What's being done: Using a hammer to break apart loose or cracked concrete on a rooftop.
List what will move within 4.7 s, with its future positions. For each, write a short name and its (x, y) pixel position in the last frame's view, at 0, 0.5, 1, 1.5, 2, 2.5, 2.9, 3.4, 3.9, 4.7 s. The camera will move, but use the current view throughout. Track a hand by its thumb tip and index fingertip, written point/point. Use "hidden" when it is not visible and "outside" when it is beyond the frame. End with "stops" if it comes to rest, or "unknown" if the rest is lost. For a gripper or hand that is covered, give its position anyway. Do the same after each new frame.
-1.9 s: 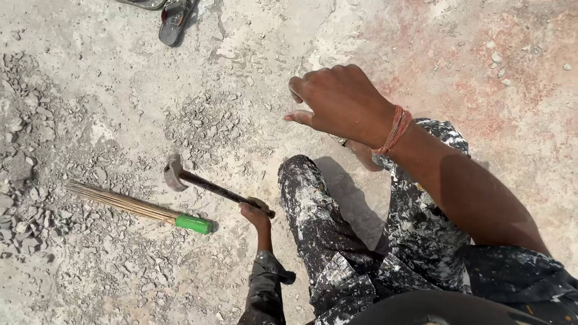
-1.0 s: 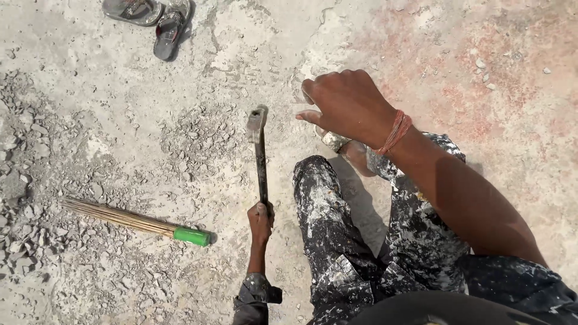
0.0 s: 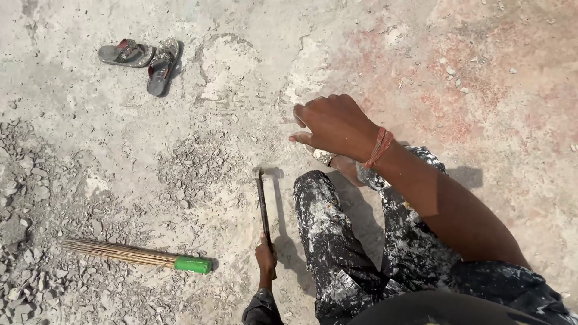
claw hammer with black handle: (265, 217) (221, 219) (128, 281) (84, 288) (185, 218) (259, 213) (177, 254) (124, 233) (176, 215) (236, 258)
left hand: (265, 231)/(273, 247) (248, 230)/(262, 234) (192, 253)/(214, 234) (161, 270)/(189, 255) (209, 243)/(232, 248) (261, 231)/(275, 245) (225, 247)/(243, 233) (204, 233)/(227, 224) (203, 235)/(229, 236) (261, 265)/(268, 272)
right hand: (293, 142)/(308, 124) (296, 135)/(311, 116) (294, 138)/(306, 116) (285, 142)/(298, 122) (288, 137)/(303, 118) (288, 136)/(304, 116) (293, 140)/(305, 121) (293, 134)/(308, 117) (286, 128)/(300, 112) (295, 158)/(303, 138)

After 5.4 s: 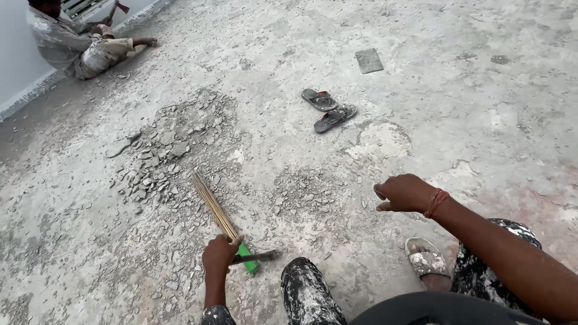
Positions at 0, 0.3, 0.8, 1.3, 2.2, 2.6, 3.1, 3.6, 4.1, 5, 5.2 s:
claw hammer with black handle: (247, 258) (248, 253) (246, 250) (245, 245) (243, 245) (244, 247) (244, 250) (243, 251) (244, 252) (249, 247) (250, 247)
left hand: (242, 236)/(230, 244) (240, 231)/(227, 236) (239, 225)/(226, 232) (240, 218)/(228, 223) (240, 212)/(227, 221) (241, 213)/(227, 221) (244, 217)/(230, 225) (242, 217)/(229, 225) (241, 218)/(228, 227) (251, 212)/(238, 220) (252, 211)/(239, 219)
right hand: (378, 211)/(389, 199) (380, 217)/(389, 204) (382, 221)/(390, 211) (385, 229)/(395, 217) (397, 239)/(409, 228) (398, 237)/(410, 227) (396, 235)/(407, 227) (398, 235)/(408, 224) (407, 236)/(415, 225) (393, 231)/(406, 225) (393, 232)/(406, 225)

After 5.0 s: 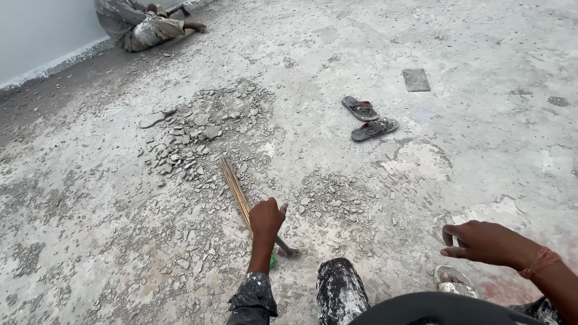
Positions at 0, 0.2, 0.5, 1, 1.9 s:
claw hammer with black handle: (280, 242) (280, 242) (281, 241) (283, 238) (288, 230)
left hand: (288, 206)/(273, 212) (289, 206)/(274, 211) (290, 205)/(274, 211) (295, 205)/(278, 210) (302, 197)/(285, 202)
right hand: (444, 253)/(459, 249) (445, 254)/(459, 249) (446, 252)/(458, 245) (455, 255)/(463, 243) (465, 253)/(477, 241)

